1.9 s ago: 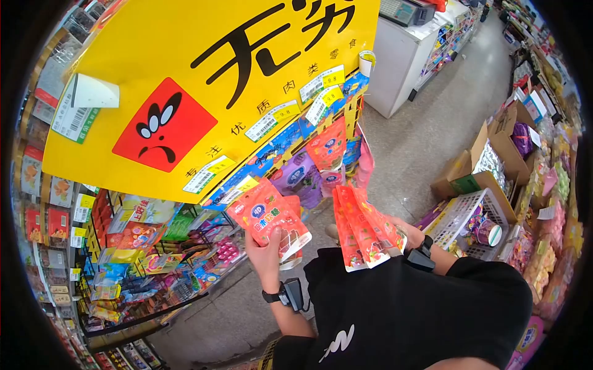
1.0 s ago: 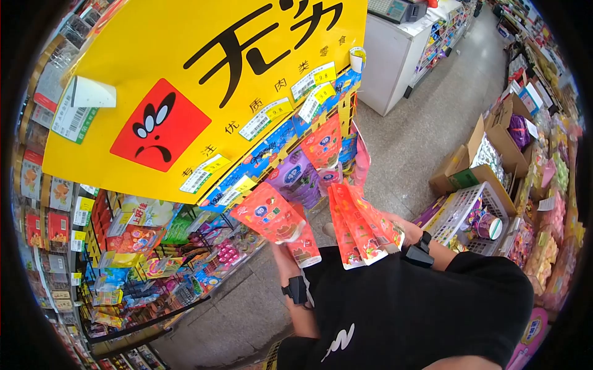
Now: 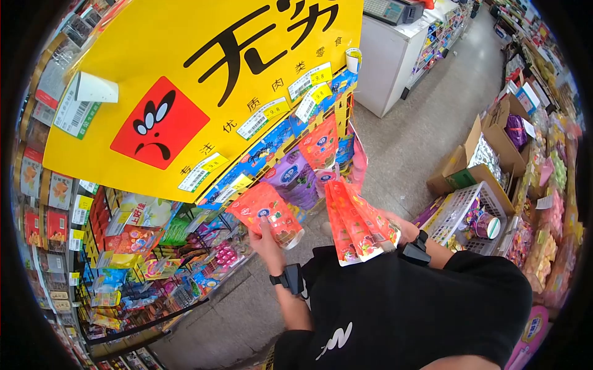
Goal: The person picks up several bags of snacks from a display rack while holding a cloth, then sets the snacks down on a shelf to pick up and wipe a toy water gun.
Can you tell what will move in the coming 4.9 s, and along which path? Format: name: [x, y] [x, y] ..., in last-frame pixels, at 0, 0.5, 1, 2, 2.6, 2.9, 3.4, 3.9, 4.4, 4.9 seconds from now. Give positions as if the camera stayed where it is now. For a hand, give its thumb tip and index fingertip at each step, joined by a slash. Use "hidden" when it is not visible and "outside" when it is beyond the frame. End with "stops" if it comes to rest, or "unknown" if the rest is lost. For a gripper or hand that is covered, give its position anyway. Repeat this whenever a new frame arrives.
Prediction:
red candy pouch: hidden hidden hidden [303, 231] [260, 215] [263, 215] [263, 212] stops
red candy pouch: hidden hidden hidden hidden hidden hidden hidden hidden [302, 229] [258, 216]
red candy pouch: [366, 221] [363, 222] [354, 221] [351, 232] [353, 233] [353, 233] [352, 230] [339, 235] stops
left hand: [263, 219]/[261, 215] [254, 215]/[251, 211] [282, 234]/[265, 229] [316, 254]/[307, 251] [263, 230]/[253, 220] [264, 228]/[257, 222] [273, 243]/[266, 238] [317, 257]/[316, 247] [332, 260]/[323, 241] [277, 236]/[262, 227]
right hand: [370, 209]/[353, 214] [367, 210]/[350, 216] [363, 213]/[347, 221] [363, 229]/[343, 234] [366, 230]/[344, 233] [366, 231]/[343, 234] [364, 228]/[344, 229] [351, 235]/[335, 235] [352, 232]/[336, 228] [355, 235]/[340, 233]

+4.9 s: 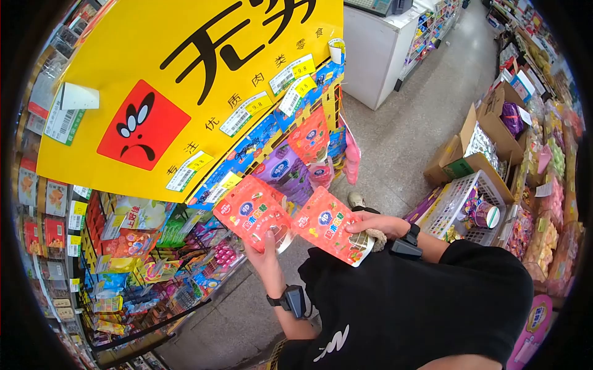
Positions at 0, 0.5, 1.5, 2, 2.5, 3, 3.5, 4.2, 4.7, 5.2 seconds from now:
red candy pouch: [254, 214] [252, 217] [320, 238] [320, 238] [341, 222] [363, 208] [337, 184] [347, 141] [320, 139] [316, 141]
red candy pouch: [332, 226] [335, 219] [395, 214] [392, 235] [389, 223] [383, 195] [371, 203] [383, 160] [365, 156] [373, 158]
beige cloth: [376, 239] [378, 236] [400, 233] [387, 232] [397, 241] hidden hidden hidden hidden hidden
left hand: [269, 233]/[254, 224] [271, 243]/[262, 236] [333, 236]/[331, 242] [320, 249]/[319, 251] [342, 225]/[340, 223] [364, 210]/[359, 209] [331, 170]/[333, 170] [369, 175]/[364, 167] [339, 166]/[335, 164] [324, 164]/[318, 161]
right hand: [347, 228]/[333, 227] [350, 223]/[336, 223] [399, 218]/[396, 221] [393, 234]/[394, 235] [394, 227]/[390, 227] [394, 197]/[384, 196] [380, 197]/[364, 198] [389, 159]/[374, 160] [376, 157]/[364, 157] [383, 157]/[371, 158]

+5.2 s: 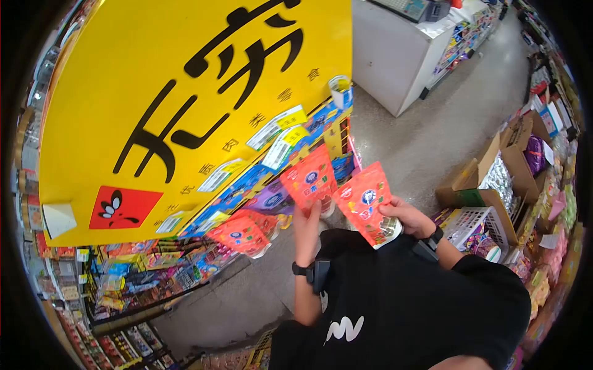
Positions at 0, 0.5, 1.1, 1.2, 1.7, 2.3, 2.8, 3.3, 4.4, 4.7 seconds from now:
red candy pouch: [310, 182] [308, 170] [308, 170] [308, 170] [308, 170] hidden hidden hidden hidden hidden
red candy pouch: [370, 204] [358, 197] [351, 194] [351, 194] [340, 193] [322, 183] [324, 183] [318, 179] stops
beige cloth: hidden hidden hidden hidden hidden hidden hidden [360, 211] [363, 280] [349, 302]
left hand: [318, 202]/[313, 195] [311, 210]/[298, 202] [225, 228]/[222, 227] [225, 228]/[222, 226] [223, 224]/[220, 224] [231, 231]/[224, 227] [231, 231]/[225, 228] [230, 228]/[224, 225] [367, 277]/[358, 257] [344, 304]/[346, 296]
right hand: [380, 208]/[369, 202] [372, 200]/[361, 195] [364, 197]/[355, 195] [365, 197]/[355, 196] [356, 196]/[344, 192] [336, 187]/[325, 182] [338, 189]/[326, 183] [348, 192]/[345, 195] [340, 284]/[334, 281] [342, 310]/[332, 291]

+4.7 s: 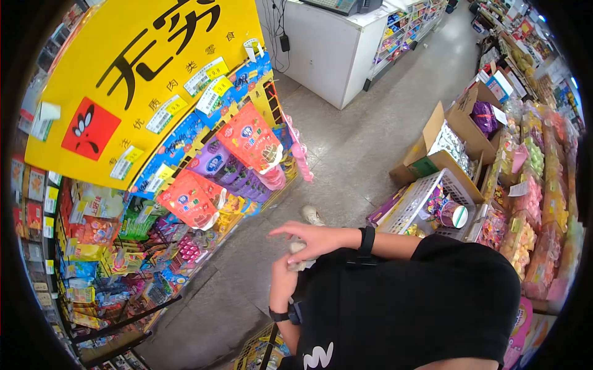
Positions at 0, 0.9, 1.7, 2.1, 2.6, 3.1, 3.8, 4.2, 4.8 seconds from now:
red candy pouch: [251, 139] [251, 139] [251, 139] [251, 139] [251, 139] [251, 139] [251, 139] [250, 139] [278, 145]
beige cloth: [299, 256] [305, 293] [296, 288] [309, 279] [309, 281] [313, 280] [263, 256] [285, 194] [282, 178]
left hand: [297, 262]/[298, 255] [294, 281]/[295, 275] [266, 295]/[274, 290] [280, 294]/[288, 291] [294, 307]/[301, 301] [294, 306]/[300, 300] [262, 259]/[259, 253] [249, 167]/[238, 160] [263, 159]/[260, 156]
right hand: [290, 259]/[276, 241] [297, 287]/[291, 281] [320, 281]/[309, 276] [319, 273]/[317, 266] [318, 275]/[316, 267] [319, 274]/[315, 266] [282, 160]/[274, 154] [277, 153]/[274, 143] [282, 160]/[273, 144]

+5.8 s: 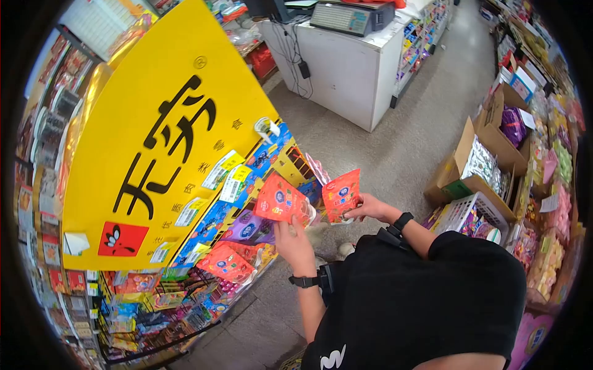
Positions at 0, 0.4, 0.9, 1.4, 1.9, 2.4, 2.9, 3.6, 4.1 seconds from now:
red candy pouch: [283, 203] [273, 199] [295, 275] [293, 222] [289, 230] [270, 246] [270, 250] [275, 252] [290, 246]
red candy pouch: [342, 196] [338, 200] [325, 195] [337, 201] [337, 213] [316, 214] [292, 204] [297, 196] [297, 196]
beige cloth: [308, 234] [305, 227] [317, 293] [323, 243] [321, 253] [308, 267] [310, 269] [313, 264] [316, 259]
left hand: [293, 220]/[288, 217] [268, 218]/[274, 223] [288, 288]/[290, 285] [285, 232]/[289, 226] [281, 243]/[293, 239] [267, 256]/[277, 252] [268, 257]/[277, 252] [270, 257]/[279, 251] [285, 250]/[282, 243]
right hand: [347, 216]/[344, 208] [346, 218]/[345, 210] [338, 213]/[333, 199] [351, 216]/[348, 204] [351, 226]/[349, 211] [330, 230]/[329, 217] [307, 223]/[302, 205] [317, 209]/[323, 195] [285, 225]/[280, 224]

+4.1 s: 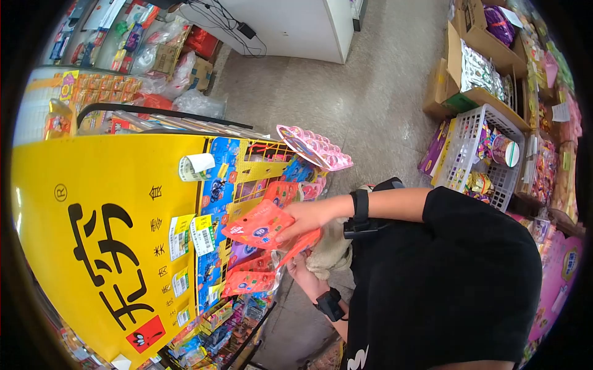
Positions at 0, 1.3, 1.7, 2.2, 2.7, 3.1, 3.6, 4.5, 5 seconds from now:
red candy pouch: [298, 248] [310, 267] [311, 268] [310, 269] [314, 269] stops
red candy pouch: [259, 227] [263, 213] [279, 214] [265, 219] [259, 224] [258, 215] [260, 218] [266, 215] [260, 224]
beige cloth: [331, 250] [335, 267] [334, 272] [333, 277] [334, 275] [337, 277] stops
left hand: [294, 254]/[289, 245] [304, 275]/[301, 270] [303, 277]/[306, 273] [301, 279]/[304, 275] [306, 279]/[304, 274] [313, 277]/[311, 272] stops
right hand: [279, 241]/[276, 235] [278, 218]/[281, 215] [296, 217]/[294, 212] [281, 225]/[283, 219] [280, 228]/[282, 221] [276, 218]/[277, 213] [278, 220]/[280, 217] [282, 216]/[283, 214] [278, 226]/[279, 223]

